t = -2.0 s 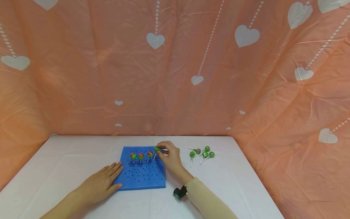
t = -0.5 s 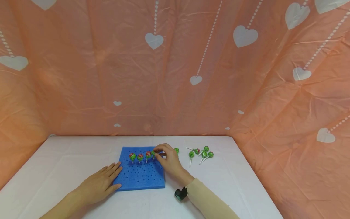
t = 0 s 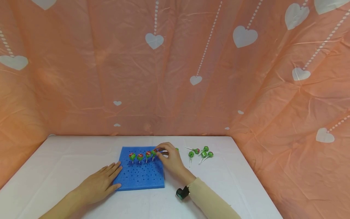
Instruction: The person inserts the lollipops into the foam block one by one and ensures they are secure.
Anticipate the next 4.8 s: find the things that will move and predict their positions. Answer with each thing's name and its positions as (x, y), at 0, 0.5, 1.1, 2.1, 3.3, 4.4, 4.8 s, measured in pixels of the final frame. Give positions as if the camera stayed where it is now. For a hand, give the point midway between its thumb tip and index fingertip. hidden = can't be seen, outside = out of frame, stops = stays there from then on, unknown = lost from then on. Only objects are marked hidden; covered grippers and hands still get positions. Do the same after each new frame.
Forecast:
green and red wrapped lollipop: (177, 150) (177, 150) (177, 150) (175, 151) (173, 148) (169, 148) (165, 150)
right hand: (154, 151) (164, 147) (174, 146) (172, 150) (170, 147) (165, 148) (162, 149)

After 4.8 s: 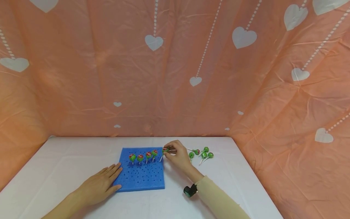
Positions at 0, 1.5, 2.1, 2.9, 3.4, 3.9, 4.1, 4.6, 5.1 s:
right hand: (162, 150) (157, 153) (158, 153) (165, 150) (176, 149) (188, 149) (190, 150) (189, 153) (188, 154)

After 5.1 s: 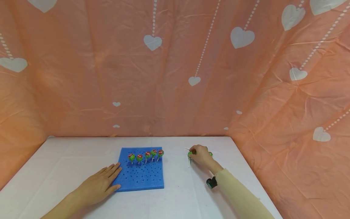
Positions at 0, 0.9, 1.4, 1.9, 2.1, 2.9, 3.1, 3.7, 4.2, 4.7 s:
green and red wrapped lollipop: (190, 155) (189, 152) (187, 149) (182, 149) (178, 150) (160, 157) (154, 157) (141, 161) (134, 162) (133, 163)
right hand: (187, 154) (186, 152) (184, 149) (179, 149) (176, 150) (159, 157) (153, 159) (138, 162) (131, 164) (129, 165)

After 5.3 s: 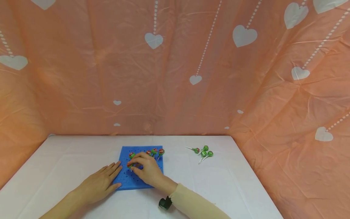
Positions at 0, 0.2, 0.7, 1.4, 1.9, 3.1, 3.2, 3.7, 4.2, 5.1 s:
right hand: (127, 167) (127, 167) (128, 166) (146, 155) (168, 150) (206, 148) (207, 149) (209, 151) (208, 152) (209, 149)

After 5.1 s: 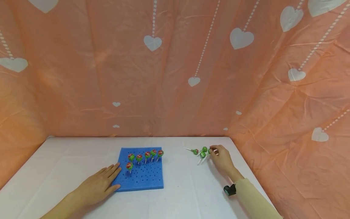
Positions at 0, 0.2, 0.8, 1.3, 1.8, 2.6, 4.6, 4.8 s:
green and red wrapped lollipop: (211, 151) (209, 150) (199, 149) (186, 152) (174, 154) (153, 158) (137, 165) (137, 164)
right hand: (208, 150) (206, 149) (195, 148) (183, 153) (170, 155) (148, 158) (133, 166) (133, 166)

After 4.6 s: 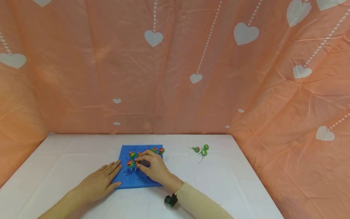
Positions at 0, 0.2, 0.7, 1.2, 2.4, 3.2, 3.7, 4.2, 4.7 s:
right hand: (133, 164) (133, 163) (136, 161) (152, 152) (195, 145) (203, 151) stops

